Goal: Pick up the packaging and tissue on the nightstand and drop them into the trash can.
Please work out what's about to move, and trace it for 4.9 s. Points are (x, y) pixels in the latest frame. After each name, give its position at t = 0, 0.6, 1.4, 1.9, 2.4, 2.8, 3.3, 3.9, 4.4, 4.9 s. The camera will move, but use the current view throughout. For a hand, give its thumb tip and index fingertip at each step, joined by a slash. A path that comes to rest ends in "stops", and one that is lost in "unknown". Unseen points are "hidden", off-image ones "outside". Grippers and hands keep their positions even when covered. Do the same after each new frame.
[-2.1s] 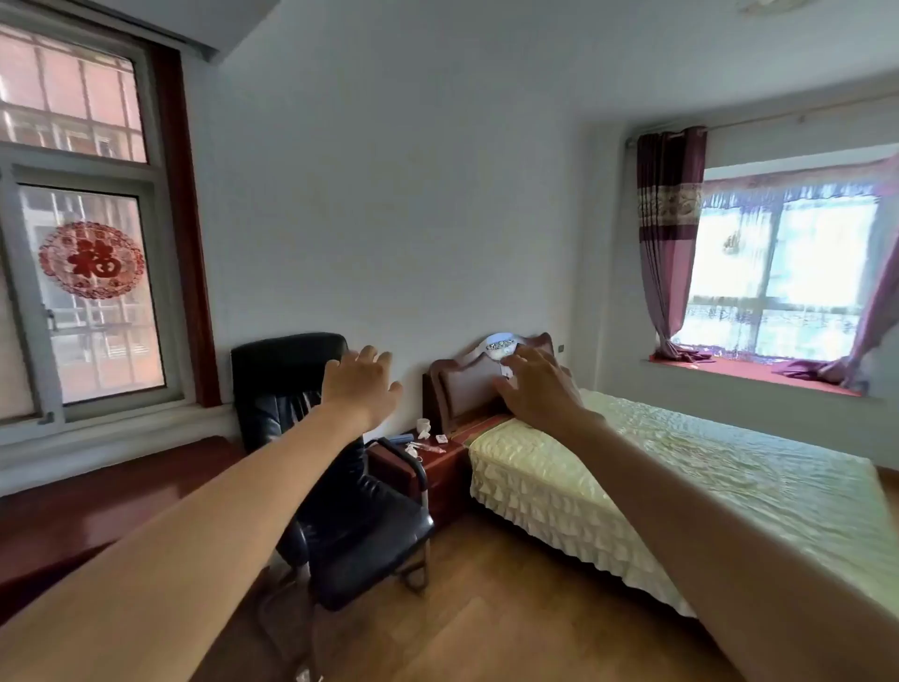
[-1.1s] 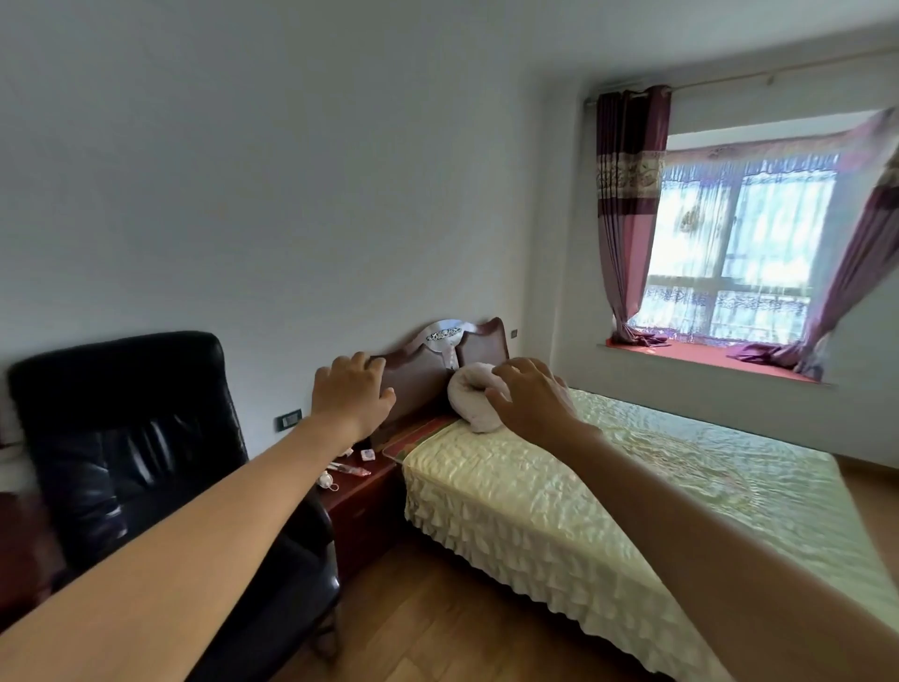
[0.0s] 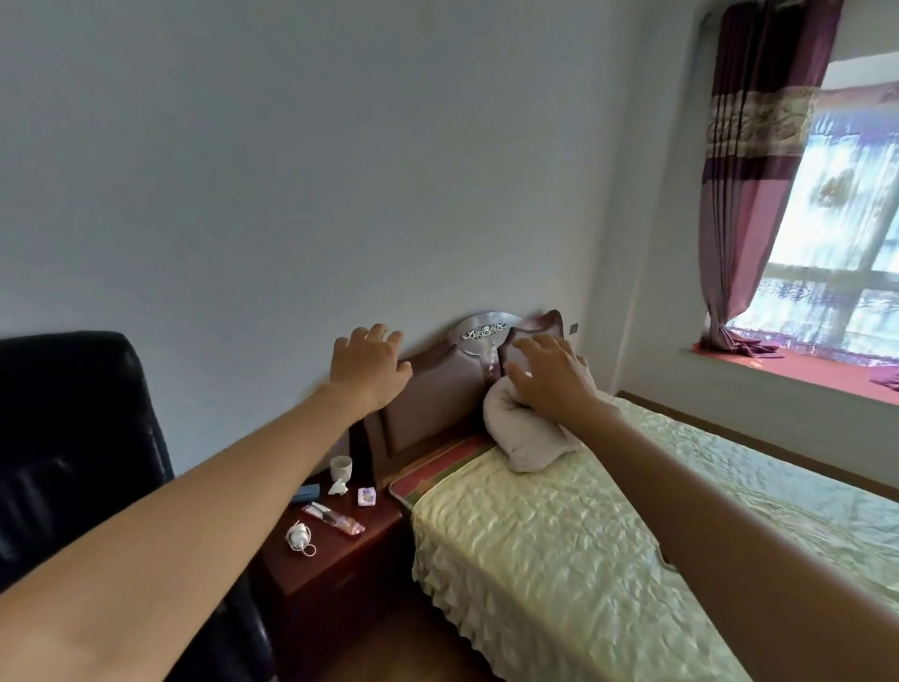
red and clear plastic packaging: (334, 519) (334, 519) (334, 519) (334, 519) (334, 519) (334, 519) (334, 519) (326, 515) (327, 513) (336, 490)
crumpled white tissue: (337, 487) (337, 487) (337, 487) (337, 487) (337, 487) (337, 487) (337, 487) (329, 495) (346, 483) (343, 462)
left hand: (406, 359)/(396, 333) (393, 350)/(383, 338) (342, 366)/(333, 357) (332, 408)/(318, 405) (306, 455)/(292, 455) (307, 489)/(294, 492) (337, 510)/(322, 509) (347, 514)/(321, 515) (339, 520)/(324, 516) (335, 499)/(329, 495)
right hand: (510, 362)/(514, 341) (460, 344)/(462, 329) (391, 352)/(389, 345) (372, 383)/(368, 377) (350, 433)/(344, 429) (347, 464)/(342, 459) (343, 498)/(336, 489) (335, 501)/(331, 495) (349, 489)/(347, 483) (347, 467)/(343, 462)

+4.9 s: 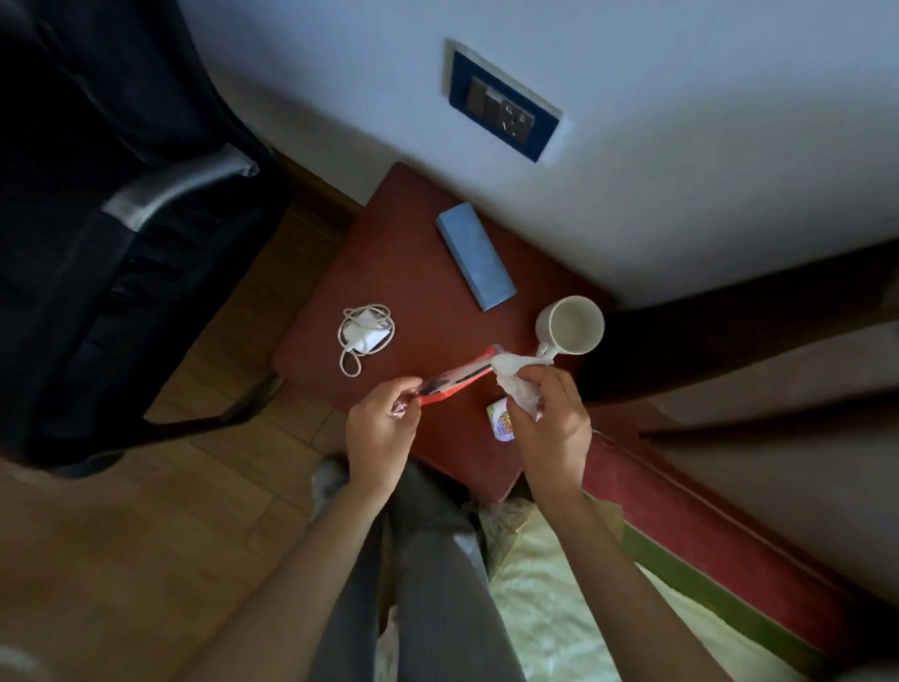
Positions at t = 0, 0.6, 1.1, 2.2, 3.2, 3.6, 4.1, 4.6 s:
red and clear plastic packaging: (451, 381) (137, 517) outside outside outside outside outside outside
crumpled white tissue: (517, 380) (231, 546) outside outside hidden hidden hidden hidden
left hand: (414, 401)/(418, 381) outside outside outside unknown
right hand: (508, 395)/(519, 377) (190, 627)/(184, 598) outside unknown

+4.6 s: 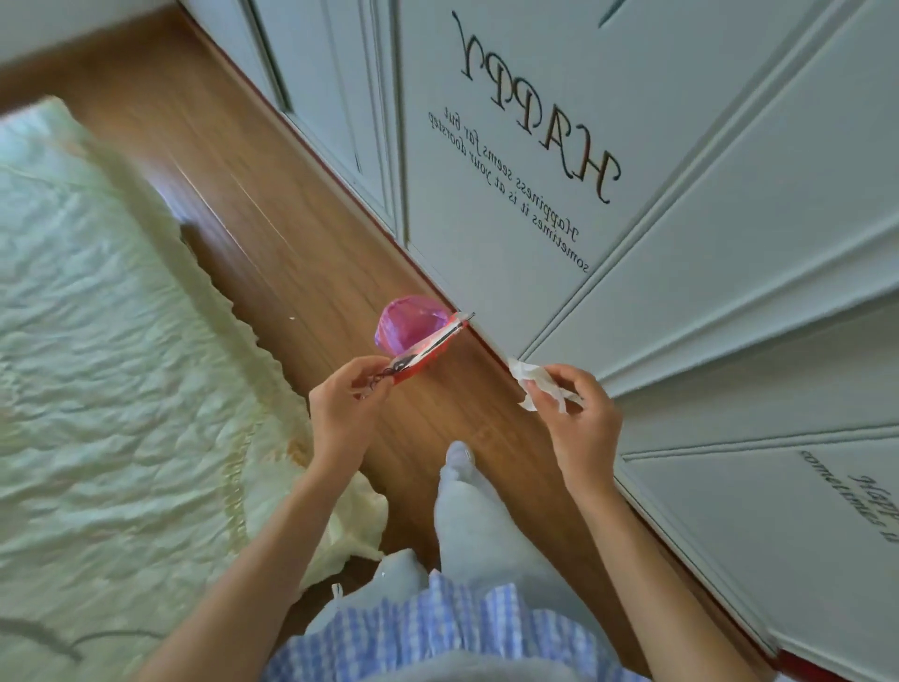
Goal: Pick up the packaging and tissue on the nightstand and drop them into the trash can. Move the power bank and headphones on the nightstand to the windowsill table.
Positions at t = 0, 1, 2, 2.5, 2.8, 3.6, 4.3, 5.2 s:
red and clear plastic packaging: (420, 352) (409, 319) (419, 345) (419, 345) (419, 345) (419, 345) (419, 345) hidden
crumpled white tissue: (538, 384) (455, 317) (430, 323) (419, 334) (419, 334) (419, 334) (419, 334) hidden
left hand: (391, 382)/(389, 360) (394, 304)/(392, 298) (378, 304)/(376, 300) (372, 296)/(371, 293) (358, 244)/(354, 244) (270, 245)/(244, 244) (197, 618)/(152, 657) outside
right hand: (528, 386)/(542, 370) (441, 292)/(443, 285) (420, 301)/(423, 300) (408, 282)/(411, 274) (393, 242)/(396, 233) (304, 200)/(291, 184) (188, 500)/(141, 492) outside

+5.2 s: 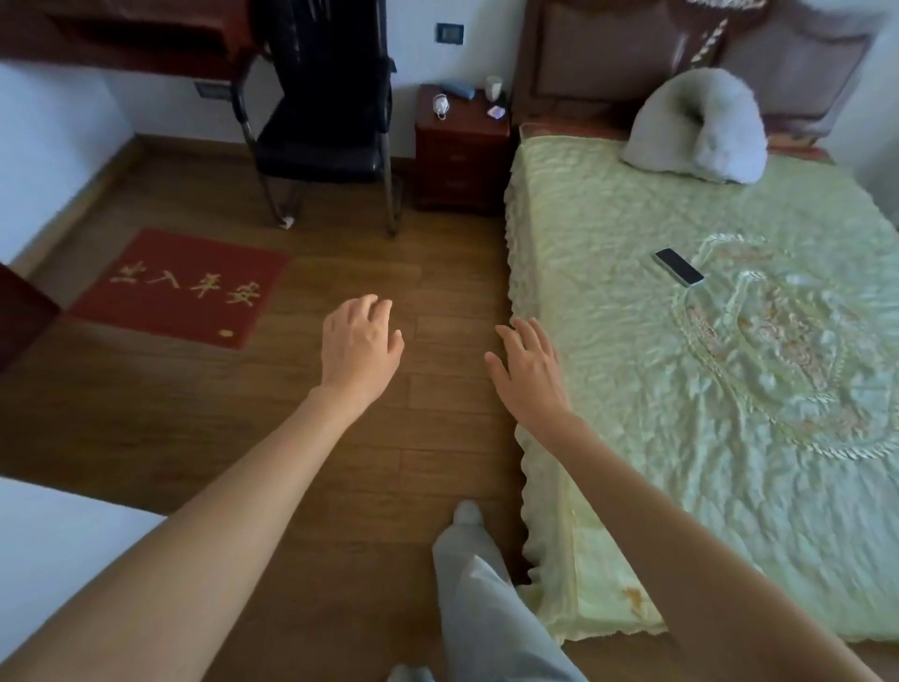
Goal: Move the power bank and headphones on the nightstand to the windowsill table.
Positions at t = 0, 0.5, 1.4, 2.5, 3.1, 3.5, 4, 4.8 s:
blue power bank: (458, 90) (458, 90) (458, 90) (458, 90) (458, 90) (458, 90) (458, 90) (442, 80)
left hand: (395, 330)/(383, 303) (419, 212)/(408, 196) (418, 69)/(412, 59) (443, 25)/(440, 19) (441, 31)/(436, 28) (448, 48)/(445, 45) (452, 89)/(453, 81) (440, 87)/(437, 77)
right hand: (492, 351)/(504, 326) (498, 206)/(504, 194) (468, 84)/(477, 79) (478, 21)/(485, 21) (477, 34)/(481, 36) (478, 52)/(481, 54) (471, 88)/(475, 90) (454, 85)/(458, 90)

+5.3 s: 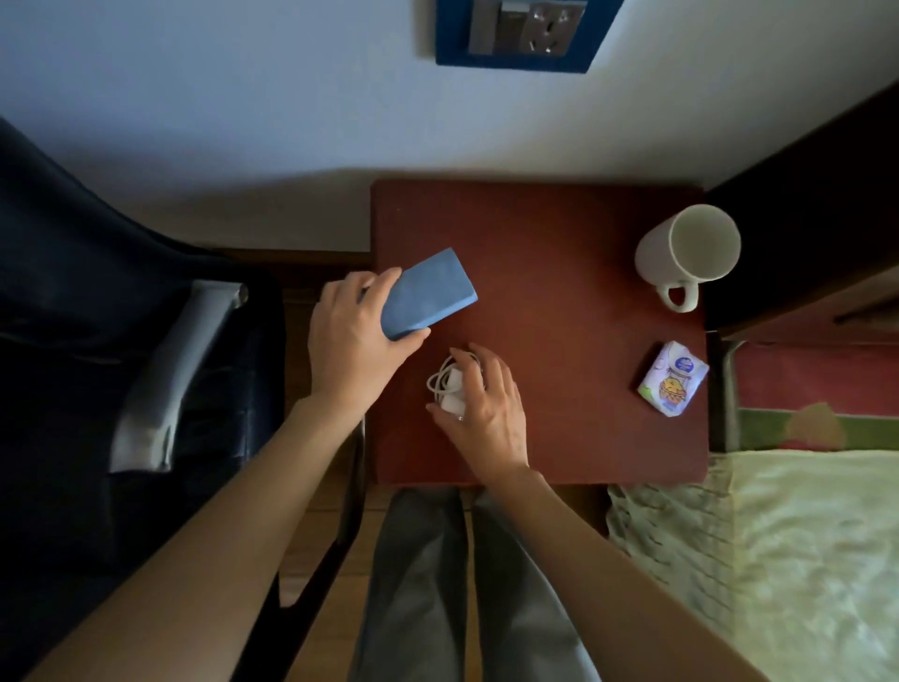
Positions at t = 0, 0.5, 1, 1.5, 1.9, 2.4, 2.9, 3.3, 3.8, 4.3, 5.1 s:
blue power bank: (420, 295) (389, 311) (435, 523) hidden hidden hidden hidden hidden hidden hidden hidden
white headphones with coiled cable: (451, 387) (487, 399) outside hidden hidden hidden hidden hidden hidden hidden hidden
left hand: (423, 331)/(389, 274) (397, 354)/(352, 291) (452, 597)/(331, 416) unknown
right hand: (436, 407)/(459, 355) (460, 411)/(480, 368) outside unknown

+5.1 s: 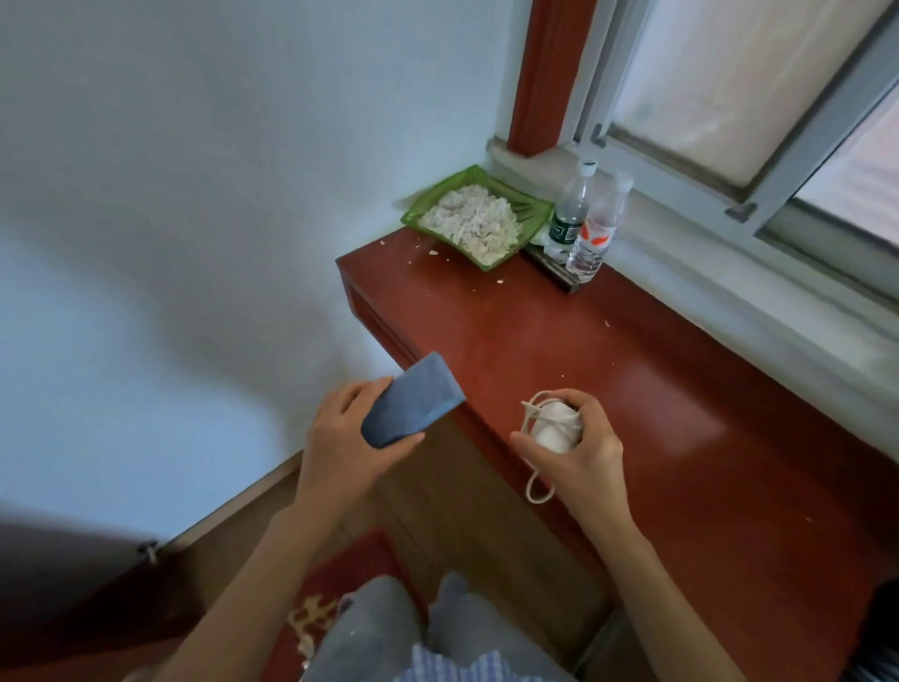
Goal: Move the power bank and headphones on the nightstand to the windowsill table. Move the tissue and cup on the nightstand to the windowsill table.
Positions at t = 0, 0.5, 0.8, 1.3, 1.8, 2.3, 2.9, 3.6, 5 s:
blue power bank: (410, 401) (426, 287) (416, 260) (427, 271) (430, 274) (410, 228) (410, 228) (410, 228) hidden
white headphones with coiled cable: (555, 426) (528, 313) (484, 285) (488, 296) (490, 292) (520, 285) (522, 273) (526, 268) hidden
left hand: (421, 433)/(388, 378) (422, 316)/(415, 273) (404, 285)/(413, 251) (408, 291)/(434, 268) (413, 295)/(438, 274) (454, 255)/(463, 245) (458, 243)/(462, 234) (467, 262)/(477, 247) outside
right hand: (514, 437)/(548, 398) (497, 322)/(533, 304) (460, 295)/(494, 283) (466, 304)/(499, 299) (469, 300)/(501, 293) (500, 291)/(530, 284) (504, 283)/(528, 273) (527, 302)/(556, 286) outside

